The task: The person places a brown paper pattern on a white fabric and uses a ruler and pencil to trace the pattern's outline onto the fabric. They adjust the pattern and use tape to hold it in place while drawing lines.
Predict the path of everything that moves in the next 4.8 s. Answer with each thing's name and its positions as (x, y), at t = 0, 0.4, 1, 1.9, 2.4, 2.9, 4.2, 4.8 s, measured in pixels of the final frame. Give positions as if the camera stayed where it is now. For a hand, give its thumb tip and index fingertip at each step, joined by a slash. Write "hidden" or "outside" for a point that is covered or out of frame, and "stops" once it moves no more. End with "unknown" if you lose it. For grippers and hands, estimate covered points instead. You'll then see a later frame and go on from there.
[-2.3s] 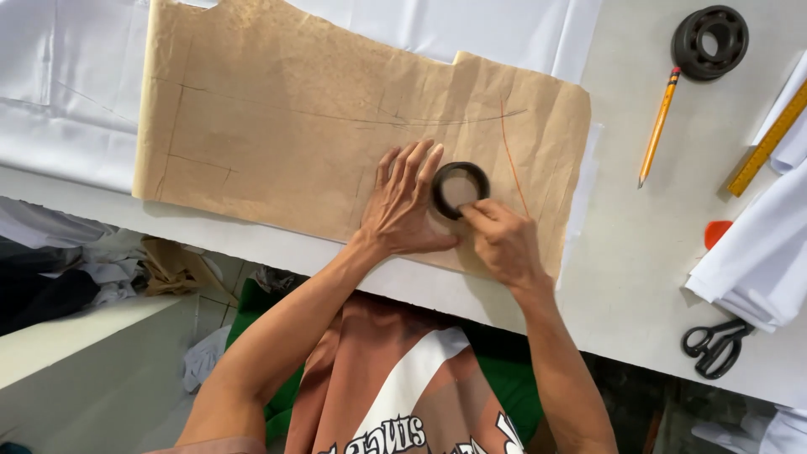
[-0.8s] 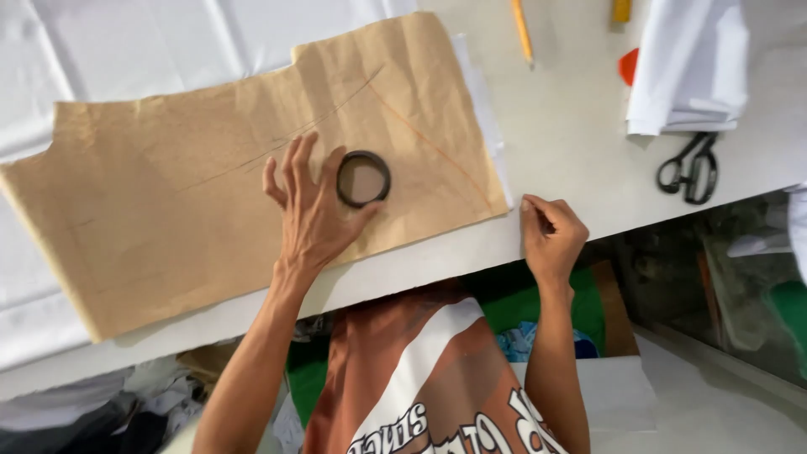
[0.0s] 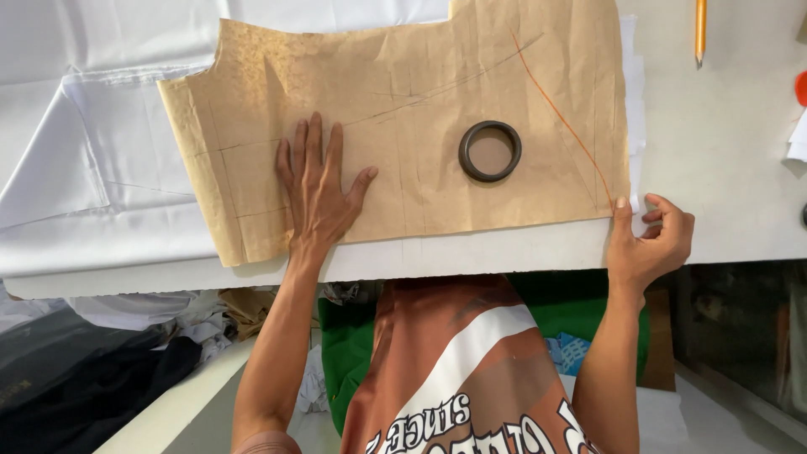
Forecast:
brown paper pattern: (410, 132) (409, 129) (418, 132) (424, 142) (423, 137) (400, 133) (399, 140) (426, 137)
large black ring weight: hidden hidden hidden (178, 193) (211, 159) (89, 153) (31, 180) (31, 180)
left hand: (373, 164)/(337, 125) (344, 175)/(320, 145) (202, 179)/(191, 184) (276, 208)/(246, 177) (260, 190)/(214, 110) (156, 175)/(82, 114) (192, 161)/(212, 151) (242, 161)/(232, 144)
right hand: (624, 196)/(646, 198) (627, 200)/(644, 200) (438, 198)/(435, 187) (355, 181)/(339, 166) (348, 179)/(339, 177) (315, 191)/(313, 187) (270, 206)/(278, 178) (315, 210)/(315, 192)

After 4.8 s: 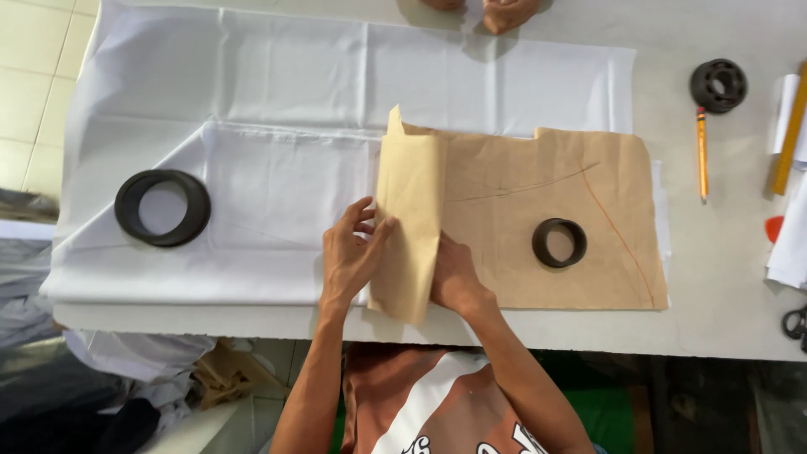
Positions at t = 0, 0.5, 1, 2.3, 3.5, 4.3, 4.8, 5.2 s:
brown paper pattern: (520, 221) (517, 221) (490, 214) (446, 225) (446, 225) (447, 227) (447, 227) (441, 229)
left hand: (391, 219)/(370, 203) (371, 215)/(365, 204) (303, 192)/(301, 178) (215, 202)/(219, 195) (236, 238)/(226, 242) (235, 241)/(220, 237) (233, 243)/(209, 235) (220, 260)/(181, 223)
right hand: (416, 270)/(412, 253) (411, 271)/(411, 258) (396, 276)/(389, 237) (376, 293)/(384, 247) (373, 289)/(368, 251) (376, 294)/(369, 255) stops

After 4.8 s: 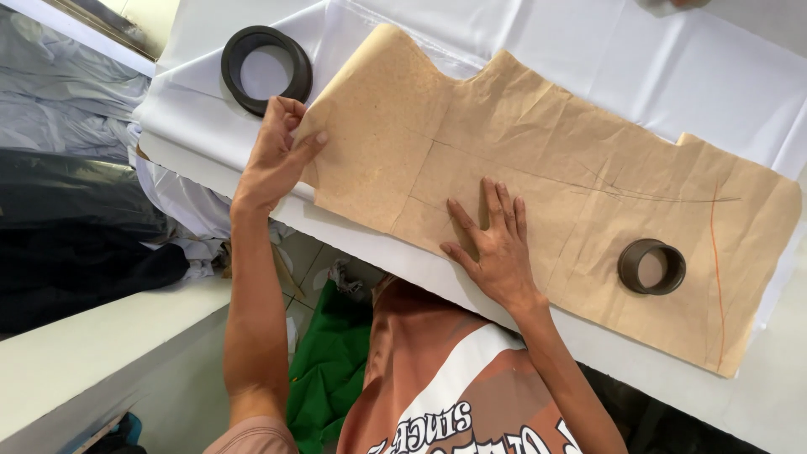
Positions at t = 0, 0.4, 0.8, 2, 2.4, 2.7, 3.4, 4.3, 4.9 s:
brown paper pattern: (536, 206) (534, 205) (535, 200) (521, 189) stops
left hand: (325, 137)/(305, 121) (312, 150)/(291, 96) (305, 127)/(292, 117) (396, 215)/(393, 191) (393, 221)/(390, 192) (407, 232)/(404, 201) outside (486, 277)/(490, 278) (684, 397)/(689, 399)
right hand: (441, 245)/(449, 202) (439, 248)/(448, 203) (445, 246)/(429, 199) (445, 247)/(414, 195) (462, 264)/(452, 247) (491, 292)/(481, 279) (663, 399)/(661, 385) (524, 289)/(516, 278) (735, 418)/(737, 404)

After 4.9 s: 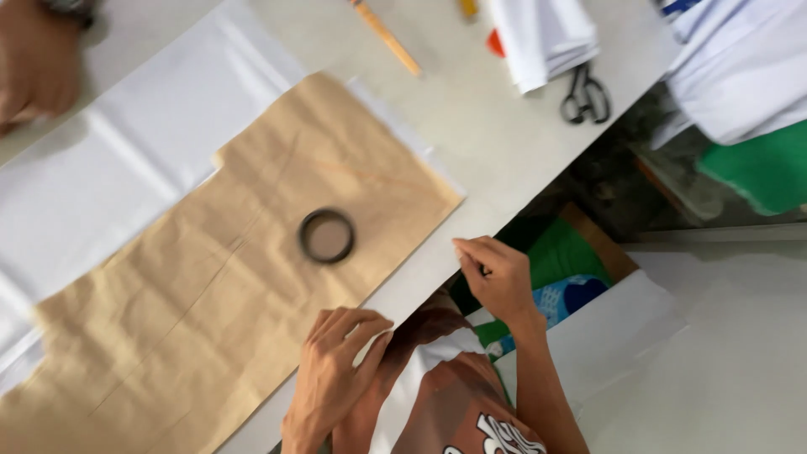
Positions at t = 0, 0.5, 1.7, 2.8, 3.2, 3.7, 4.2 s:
yellow ruler: (468, 8) (468, 8) (390, 173) (421, 193) stops
yellow pencil with red eraser: (385, 35) (385, 35) (385, 35) (385, 35) (401, 52) (428, 68) (494, 121)
left hand: (386, 329)/(391, 323) (525, 203)/(524, 195) (409, 216)/(395, 201) (443, 207)/(418, 185) (448, 207)/(419, 184) (450, 214)/(423, 190) (451, 213)/(424, 189)
right hand: (462, 251)/(454, 239) (630, 59)/(629, 54) (462, 227)/(447, 196) (443, 78)/(448, 76) (405, 59)/(420, 58) (423, 32)/(450, 49) (486, 131)/(488, 135)

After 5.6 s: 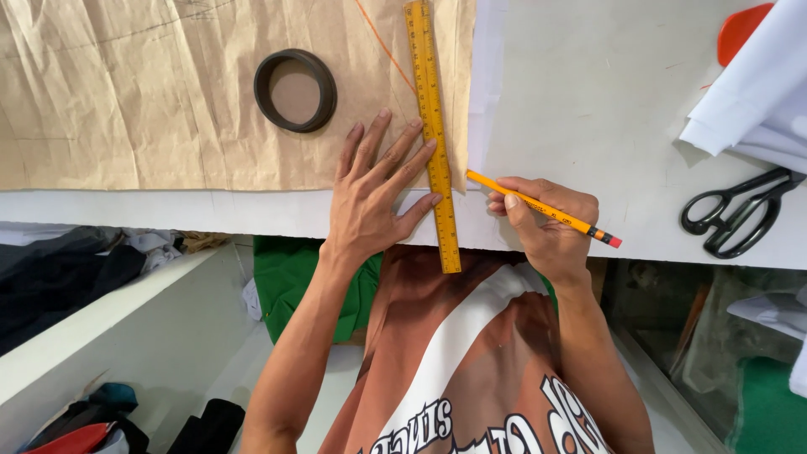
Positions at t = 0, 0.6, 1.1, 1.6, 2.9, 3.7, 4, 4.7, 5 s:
yellow ruler: (434, 136) (431, 137) (427, 135) (428, 133) (422, 128) (419, 128) (413, 121) (414, 115) (414, 114)
yellow pencil with red eraser: (542, 208) (516, 243) (524, 223) (518, 205) (512, 171) (495, 138) (497, 139) (491, 126) (480, 104)
left hand: (445, 192)/(438, 142) (439, 193)/(435, 145) (443, 193)/(431, 143) (444, 191)/(431, 142) (444, 185)/(425, 138) (443, 185)/(420, 139) (440, 175)/(416, 130) (442, 167)/(417, 124) (440, 165)/(416, 123)
right hand: (504, 195)/(497, 183) (513, 216)/(501, 207) (516, 198)/(507, 189) (505, 192)/(495, 184) (498, 171)/(491, 162) (495, 141)/(486, 137) (493, 142)/(484, 136) (485, 141)/(478, 135) (473, 123)/(467, 116)

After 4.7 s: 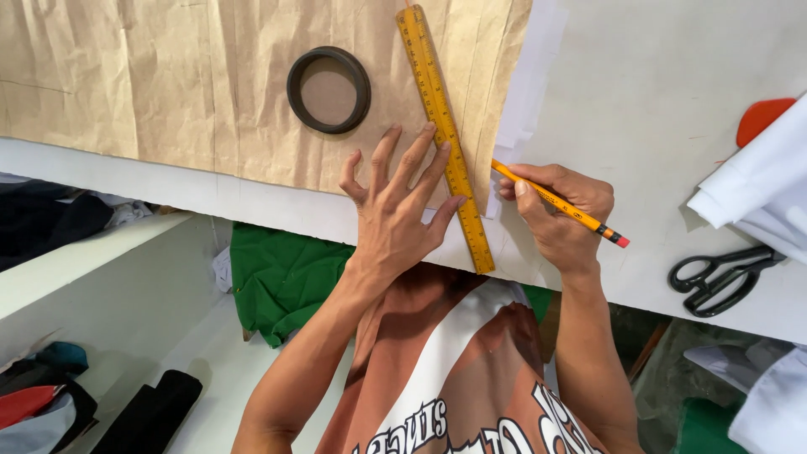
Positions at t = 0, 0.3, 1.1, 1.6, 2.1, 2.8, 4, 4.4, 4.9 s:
yellow ruler: (446, 139) (446, 138) (435, 113) (436, 107) (436, 108) (423, 68) (415, 59) (406, 34) (406, 31)
yellow pencil with red eraser: (559, 203) (558, 185) (561, 177) (562, 172) (570, 126) (565, 136) (559, 99) (560, 100) (556, 87)
left hand: (463, 194)/(448, 149) (463, 192)/(448, 148) (457, 166)/(434, 120) (456, 164)/(435, 118) (454, 164)/(434, 120) (446, 128)/(420, 79) (439, 117)/(413, 68) (430, 93)/(403, 36) (431, 90)/(404, 37)
right hand: (513, 180)/(506, 172) (506, 161)/(500, 152) (508, 156)/(502, 146) (507, 153)/(501, 141) (509, 117)/(503, 113) (508, 119)/(503, 115) (505, 89)/(501, 91) (503, 94)/(502, 96) (495, 76)/(497, 83)

